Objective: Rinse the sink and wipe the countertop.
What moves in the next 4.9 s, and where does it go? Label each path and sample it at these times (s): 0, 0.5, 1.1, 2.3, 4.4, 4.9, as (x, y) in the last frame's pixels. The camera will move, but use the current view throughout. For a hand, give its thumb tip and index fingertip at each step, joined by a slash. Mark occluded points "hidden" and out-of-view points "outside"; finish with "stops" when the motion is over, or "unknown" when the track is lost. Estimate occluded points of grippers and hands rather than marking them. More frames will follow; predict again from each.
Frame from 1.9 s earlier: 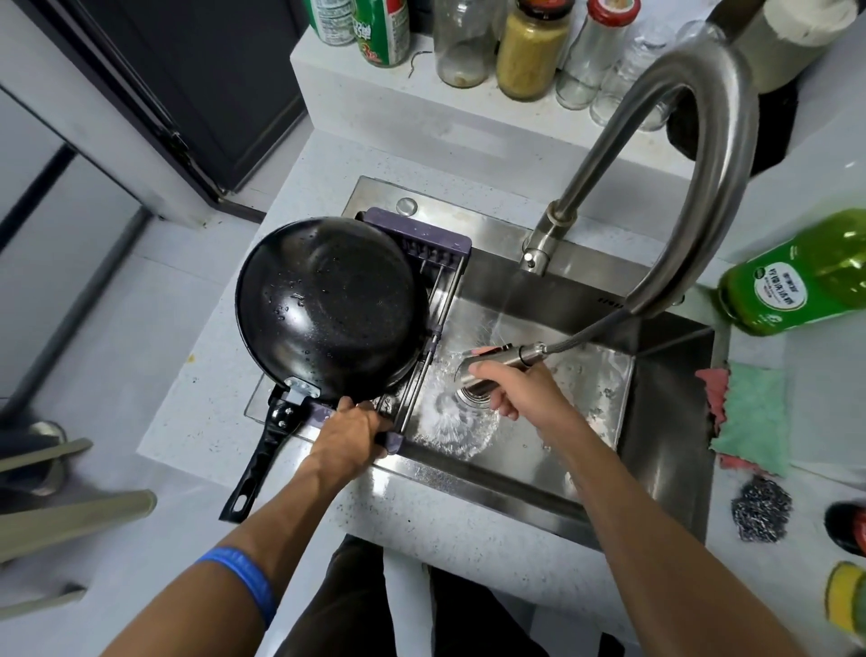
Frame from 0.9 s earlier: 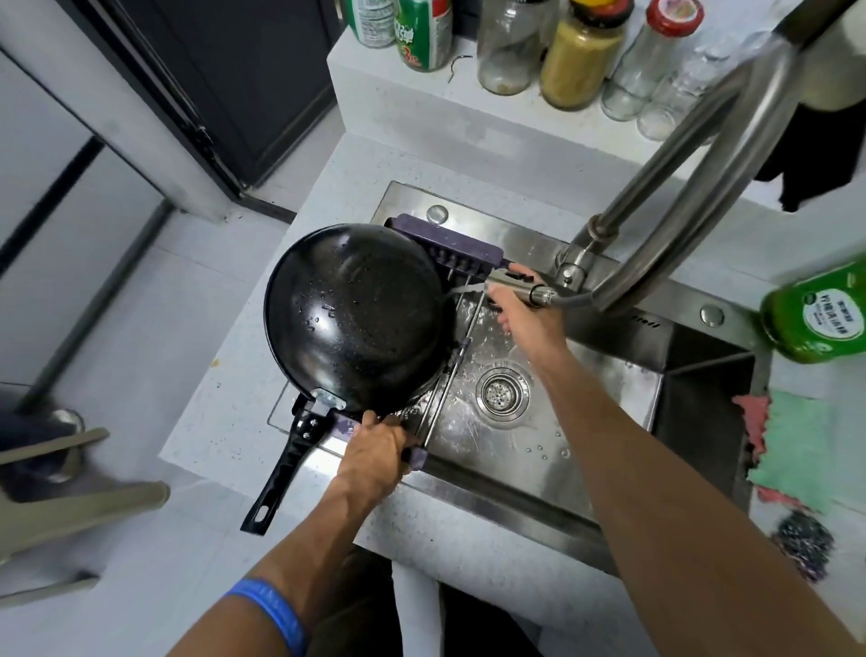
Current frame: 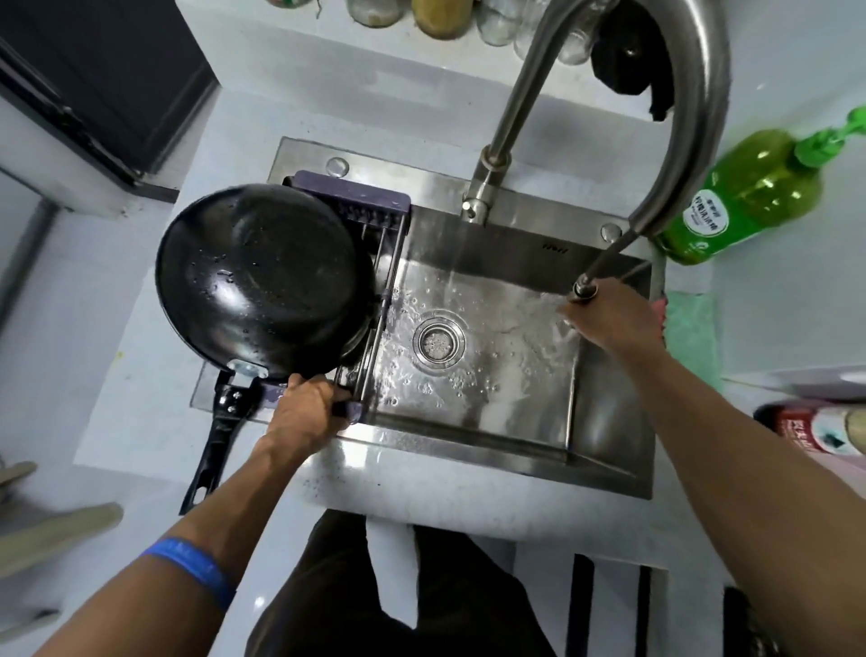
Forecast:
steel pull-out faucet spray head: (585, 291) (565, 329) (563, 249) (590, 270) stops
green and pink cleaning cloth: (690, 336) (690, 336) (690, 336) (525, 331) hidden hidden
left hand: (356, 414)/(352, 411) (354, 425)/(358, 403) (411, 459)/(417, 437) (527, 339)/(535, 341) (536, 330)/(553, 333) (508, 316)/(508, 304)
right hand: (562, 305)/(575, 315) (541, 341)/(560, 361) (531, 242)/(528, 246) (555, 337)/(562, 338) (537, 324)/(523, 320) (512, 332)/(502, 322)

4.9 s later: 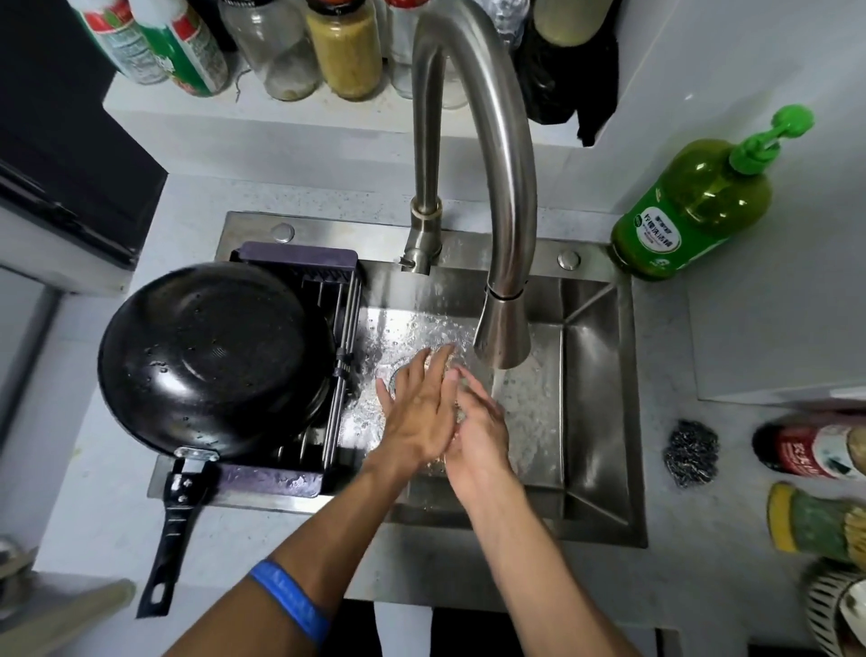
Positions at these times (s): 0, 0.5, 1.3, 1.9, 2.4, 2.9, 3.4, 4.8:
green and pink cleaning cloth: hidden (421, 421) (273, 529) outside (643, 593) (635, 609) (479, 589) (19, 553)
left hand: (451, 369)/(456, 353) (415, 387)/(428, 390) (311, 434)/(322, 431) (441, 612)/(450, 597) (572, 654)/(565, 644) (516, 623)/(523, 623) (311, 586)/(308, 588) (117, 524)/(118, 521)
right hand: (460, 384)/(452, 373) (429, 365)/(418, 387) (393, 449)/(386, 413) (579, 610)/(560, 600) (630, 586)/(651, 546) (542, 566)/(553, 513) (437, 581)/(446, 519) (152, 538)/(176, 525)

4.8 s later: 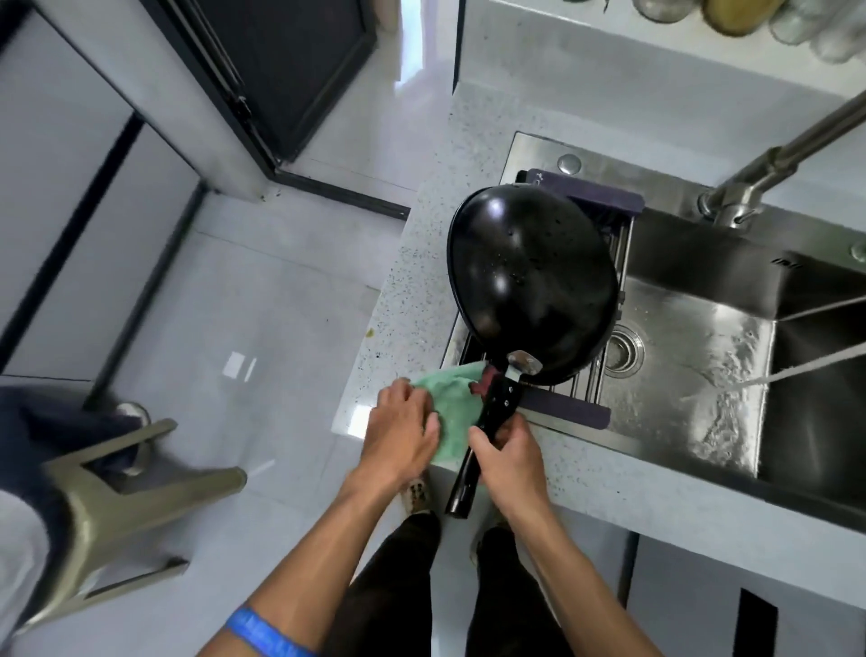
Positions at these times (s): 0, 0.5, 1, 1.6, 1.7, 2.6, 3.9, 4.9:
green and pink cleaning cloth: (452, 405) (399, 345) (404, 298) (450, 140) (488, 127) (590, 155) (691, 295) outside
left hand: (428, 407)/(423, 404) (415, 369)/(400, 328) (390, 344)/(398, 303) (426, 186)/(439, 154) (445, 174)/(451, 149) (540, 183)/(550, 150) (653, 272)/(660, 261) outside
right hand: (472, 426)/(484, 420) (475, 413)/(489, 435) (406, 342)/(399, 302) (453, 173)/(454, 175) (477, 161)/(478, 160) (590, 148)/(588, 130) (708, 308)/(715, 288) (848, 385)/(853, 342)

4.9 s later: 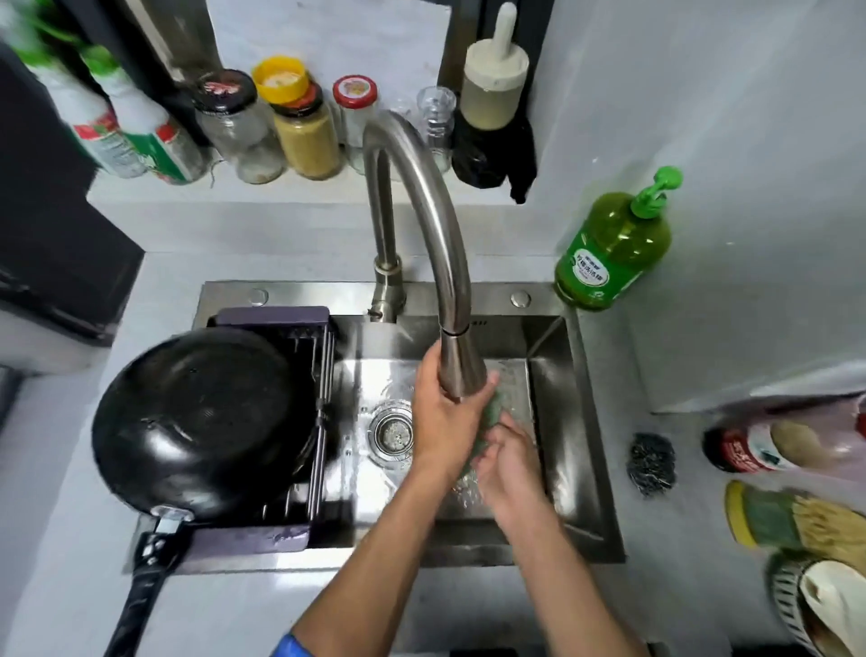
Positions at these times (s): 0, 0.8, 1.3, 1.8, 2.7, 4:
steel pull-out faucet spray head: (460, 364) (382, 378) stops
green and pink cleaning cloth: (490, 417) (396, 465) (404, 453) (463, 436) (561, 409) (618, 453)
left hand: (497, 383)/(463, 359) (388, 431)/(404, 435) (400, 427)/(410, 442) (440, 424)/(467, 428) (515, 393)/(529, 391) (596, 446)/(616, 431)
right hand: (477, 440)/(472, 399) (389, 420)/(392, 431) (404, 415)/(402, 427) unknown

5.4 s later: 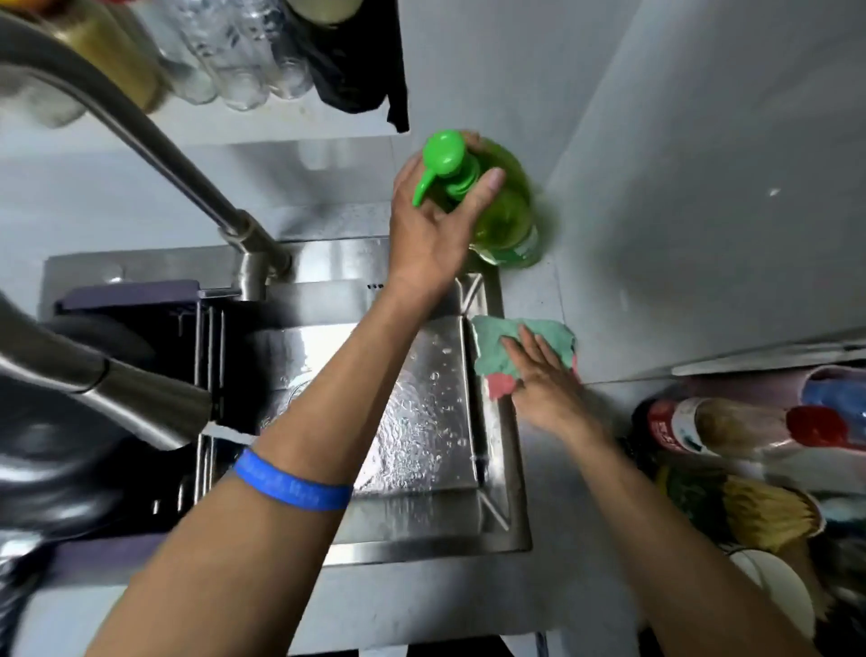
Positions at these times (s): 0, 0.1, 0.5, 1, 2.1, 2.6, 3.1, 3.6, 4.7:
green and pink cleaning cloth: (521, 350) (520, 342) (468, 264) (471, 251) (369, 228) (503, 243) (516, 310) (521, 359) (337, 502)
green dish soap pump bottle: (487, 210) (449, 242) (383, 375) (372, 385) (376, 377) (395, 326) (475, 217) (537, 187) (537, 187)
left hand: (496, 192)/(464, 181) (459, 247)/(440, 221) (392, 365)/(379, 340) (376, 374)/(366, 358) (385, 359)/(378, 346) (406, 312)/(399, 293) (504, 173)/(491, 145) (533, 186)/(481, 136) (239, 492)/(239, 481)
right hand: (514, 383)/(501, 334) (514, 371)/(503, 324) (446, 307)/(423, 264) (438, 278)/(444, 252) (361, 248)/(358, 213) (492, 259)/(508, 226) (506, 332)/(516, 295) (523, 370)/(524, 332) (341, 495)/(342, 484)

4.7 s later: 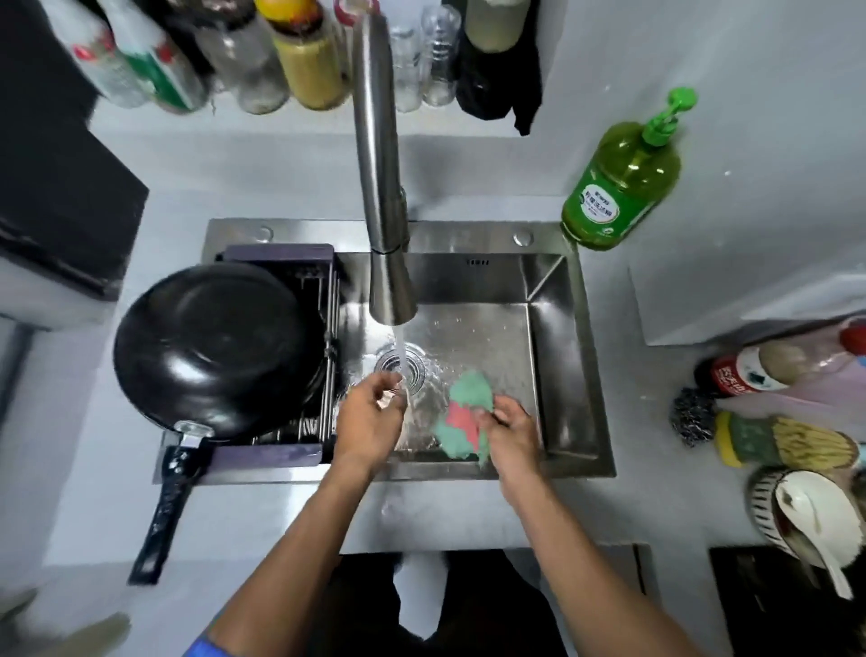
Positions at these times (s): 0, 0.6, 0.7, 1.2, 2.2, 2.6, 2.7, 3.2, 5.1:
green and pink cleaning cloth: (465, 415) (386, 377) (380, 372) (390, 371) (393, 369) (395, 368) (397, 367) hidden hidden
left hand: (398, 392)/(403, 380) (384, 368)/(386, 342) (379, 367)/(378, 341) (360, 361)/(373, 357) (394, 342)/(422, 346) (383, 358)/(392, 348) (386, 350)/(393, 350) (397, 348)/(419, 344) (378, 321)/(397, 335)
right hand: (468, 409)/(470, 399) (380, 346)/(370, 340) (387, 351)/(380, 344) (399, 338)/(389, 354) (388, 338)/(387, 344) (390, 343)/(380, 348) (394, 345)/(381, 347) (404, 336)/(392, 339) (405, 318)/(396, 310)

